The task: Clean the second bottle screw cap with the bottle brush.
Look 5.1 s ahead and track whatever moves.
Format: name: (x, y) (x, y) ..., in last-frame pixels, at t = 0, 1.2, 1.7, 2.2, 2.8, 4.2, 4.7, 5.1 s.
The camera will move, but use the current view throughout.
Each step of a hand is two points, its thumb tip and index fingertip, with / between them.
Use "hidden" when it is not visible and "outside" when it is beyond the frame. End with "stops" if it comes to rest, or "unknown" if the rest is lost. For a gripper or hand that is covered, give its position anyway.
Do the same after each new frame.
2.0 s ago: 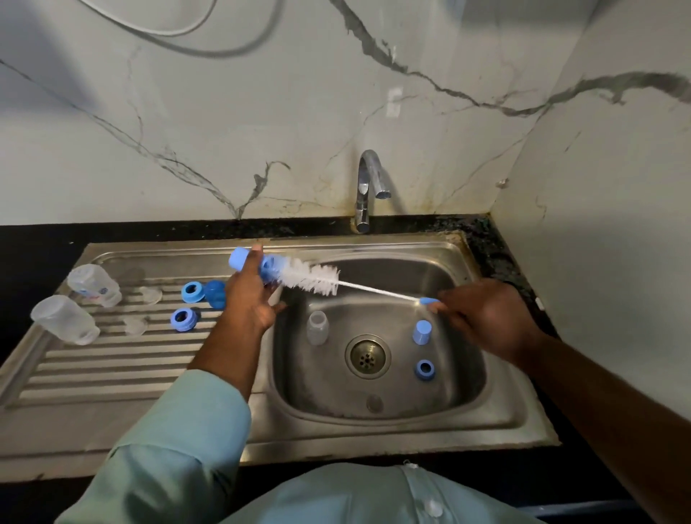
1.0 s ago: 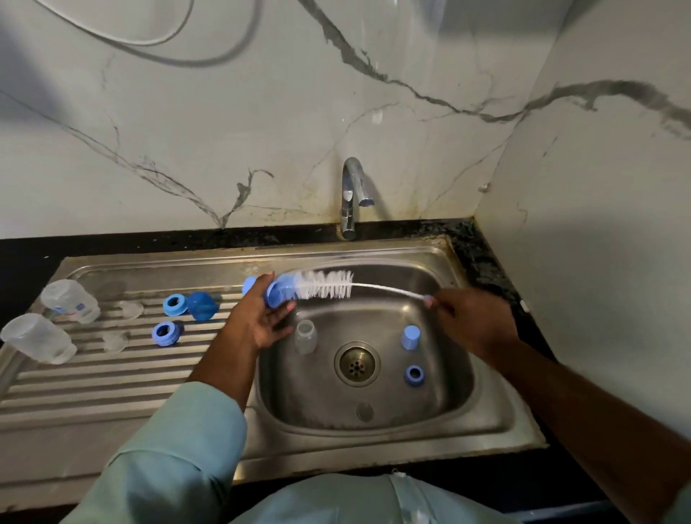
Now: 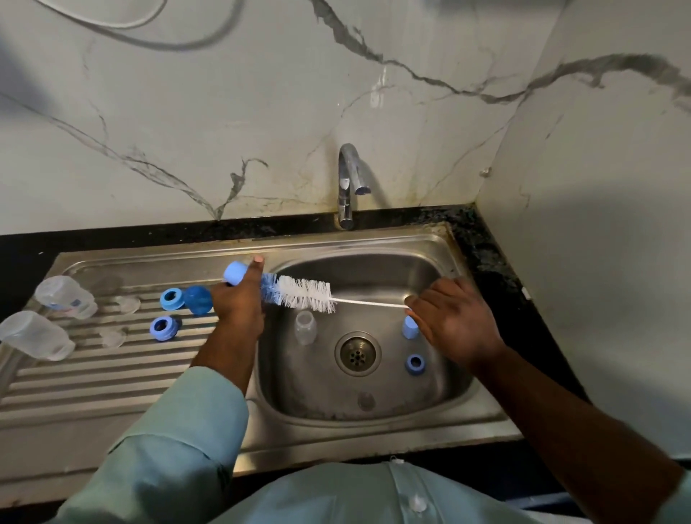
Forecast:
blue and white bottle brush: (328, 298) (344, 310) (346, 307) (383, 300) (316, 283) (291, 291) (300, 294) (296, 284)
light blue bottle cap: (241, 276) (265, 287) (264, 284) (246, 270) (282, 271) (261, 278) (277, 289) (284, 292)
left hand: (262, 258)/(249, 281) (291, 276)/(255, 270) (283, 267)/(271, 281) (235, 240)/(261, 255) (297, 256)/(297, 256) (268, 257)/(280, 262) (276, 265)/(291, 272) (281, 269)/(299, 278)
right hand: (413, 302)/(414, 300) (424, 322)/(425, 319) (425, 317)/(420, 312) (458, 329)/(450, 319) (374, 341)/(377, 362) (339, 355)/(331, 368) (346, 348)/(343, 366) (342, 339)/(331, 353)

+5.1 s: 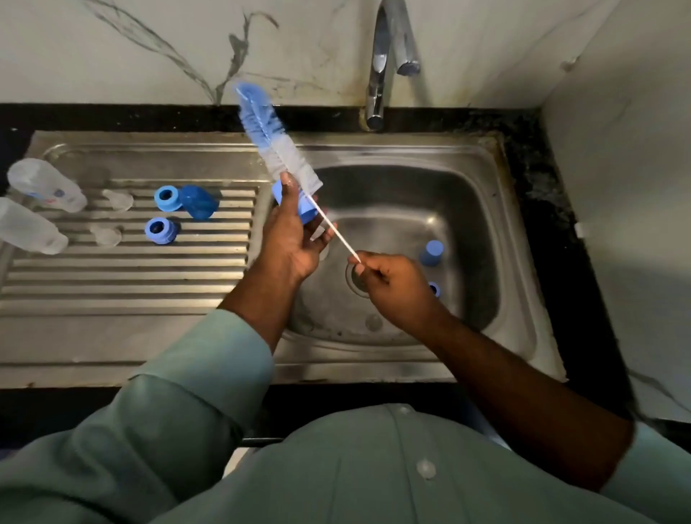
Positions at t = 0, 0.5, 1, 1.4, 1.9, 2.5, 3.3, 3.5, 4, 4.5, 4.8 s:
blue and white bottle brush: (309, 194) (352, 204) (337, 213) (332, 196) (349, 231) (350, 198) (350, 196) (344, 200) (343, 205) (337, 196) (341, 200)
light blue bottle cap: (295, 202) (318, 193) (312, 196) (330, 220) (314, 208) (329, 191) (326, 189) (309, 184) (298, 180) (296, 177) (303, 181)
left hand: (292, 173)/(312, 187) (314, 166)/(339, 175) (299, 156)/(330, 176) (330, 182)/(338, 195) (293, 183)/(338, 184) (302, 156)/(337, 169) (319, 152)/(340, 167) (293, 157)/(331, 163) (321, 169)/(319, 170) (308, 148)/(322, 158) (303, 154)/(326, 162)
right hand: (359, 265)/(346, 280) (394, 275)/(387, 285) (386, 297)/(376, 292) (392, 276)/(379, 272) (407, 308)/(392, 307) (397, 278)/(390, 283) (393, 271)/(383, 283) (391, 275)/(388, 287) (394, 280)/(387, 288) (393, 277)/(380, 278) (393, 279)/(379, 283)

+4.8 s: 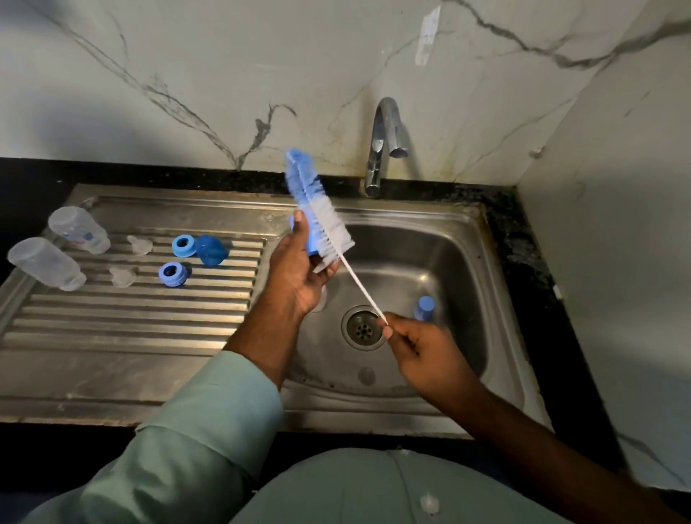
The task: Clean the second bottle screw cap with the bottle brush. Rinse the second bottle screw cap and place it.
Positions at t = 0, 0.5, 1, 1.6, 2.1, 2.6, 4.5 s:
blue and white bottle brush: (339, 253) (335, 260) (351, 245) (417, 269) (526, 275) (531, 251) (531, 251)
light blue bottle cap: (308, 236) (301, 244) (319, 239) (387, 261) (498, 287) (444, 270) (376, 238)
left hand: (309, 214)/(328, 221) (292, 212)/(314, 224) (300, 218)/(331, 226) (380, 232)/(398, 247) (520, 285)/(507, 277) (458, 273)/(442, 251) (371, 232)/(380, 231)
right hand: (383, 326)/(370, 329) (388, 331)/(381, 342) (395, 319)/(384, 323) (474, 346)/(462, 338) (562, 349)/(554, 352) (504, 318)/(501, 319) (365, 194)/(342, 187)

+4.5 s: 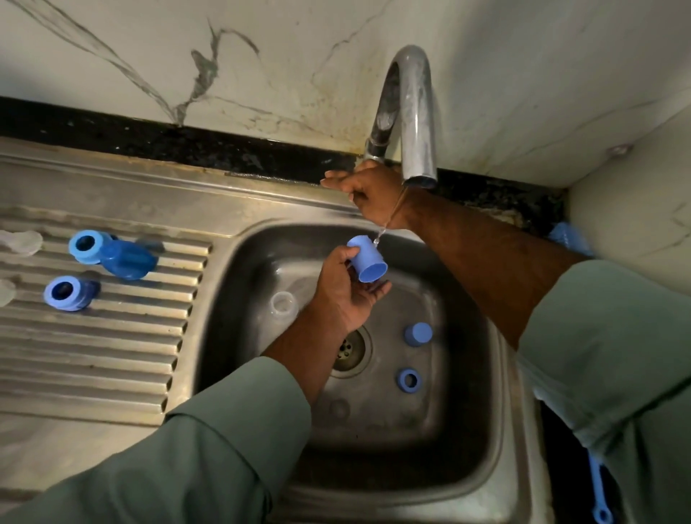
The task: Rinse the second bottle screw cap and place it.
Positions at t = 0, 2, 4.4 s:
left hand: (362, 249)/(374, 250) (353, 245)/(363, 256) (360, 269)/(363, 246)

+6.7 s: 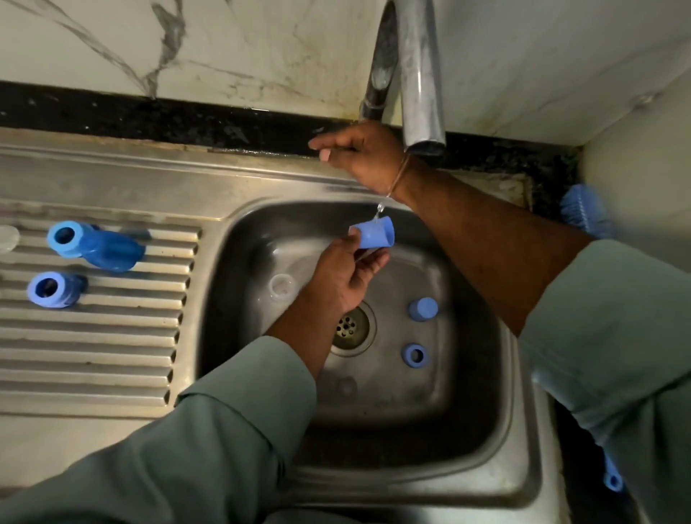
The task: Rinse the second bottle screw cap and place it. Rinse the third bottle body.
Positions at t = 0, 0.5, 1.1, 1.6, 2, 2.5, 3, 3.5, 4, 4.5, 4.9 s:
light blue bottle cap: (373, 233) (364, 217) (330, 336) (195, 330) (77, 300) (98, 290) (92, 291) stops
small clear bottle body: (282, 288) (282, 288) (282, 288) (282, 288) (282, 288) (282, 288) (288, 285) (310, 270) (370, 256) (369, 252) (362, 237)
chrome tap handle: (370, 117) (371, 129) stops
left hand: (360, 230)/(368, 234) (360, 225)/(357, 188) (331, 346)/(328, 312) (179, 375)/(190, 317) (45, 312)/(48, 267) (75, 310)/(78, 255) (280, 306)/(276, 265) (335, 281)/(321, 266) (363, 230)/(376, 247) (397, 256)/(381, 236) (381, 259)/(363, 219)
right hand: (329, 152)/(319, 148) (384, 139)/(379, 123) (374, 297)/(373, 300) (295, 331)/(296, 331) (125, 323)/(125, 319) (152, 306)/(157, 294) (299, 299)/(300, 280) (377, 242)/(381, 220) (366, 170)/(343, 135) (361, 165)/(351, 132) (361, 162)/(349, 134)

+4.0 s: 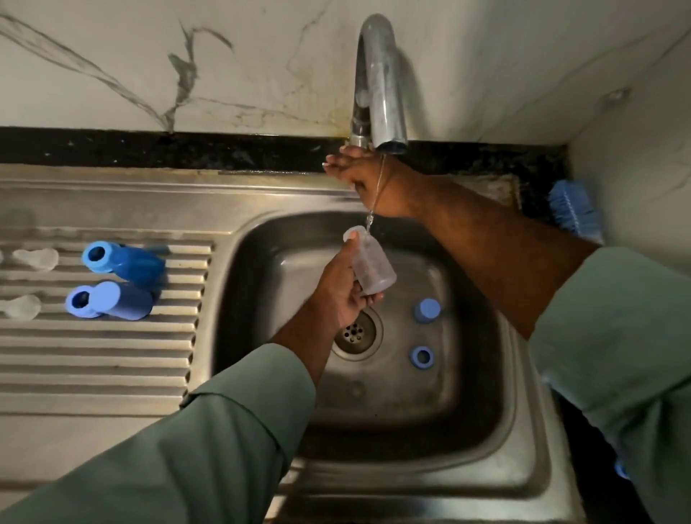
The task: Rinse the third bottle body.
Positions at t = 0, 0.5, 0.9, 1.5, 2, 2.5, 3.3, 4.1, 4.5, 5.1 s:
small clear bottle body: (370, 260) (369, 257) (361, 243) (364, 237) (363, 243) (348, 238) (370, 238) (360, 245) (367, 253) (358, 269)
left hand: (359, 234)/(374, 250) (392, 256)/(377, 239) (377, 260)/(359, 224) (383, 246)/(364, 218) (352, 223)/(353, 229) (322, 230)/(344, 235) (360, 220)/(360, 230) (378, 254)/(359, 229) (380, 260)/(361, 234) (366, 277)/(352, 253)
right hand: (358, 179)/(337, 150) (352, 175)/(343, 146) (353, 172)/(341, 148) (355, 182)/(330, 157) (349, 178)/(329, 150) (350, 168)/(329, 144) (351, 183)/(327, 169) (349, 185)/(326, 171) (350, 186)/(325, 170) (349, 183)/(320, 166)

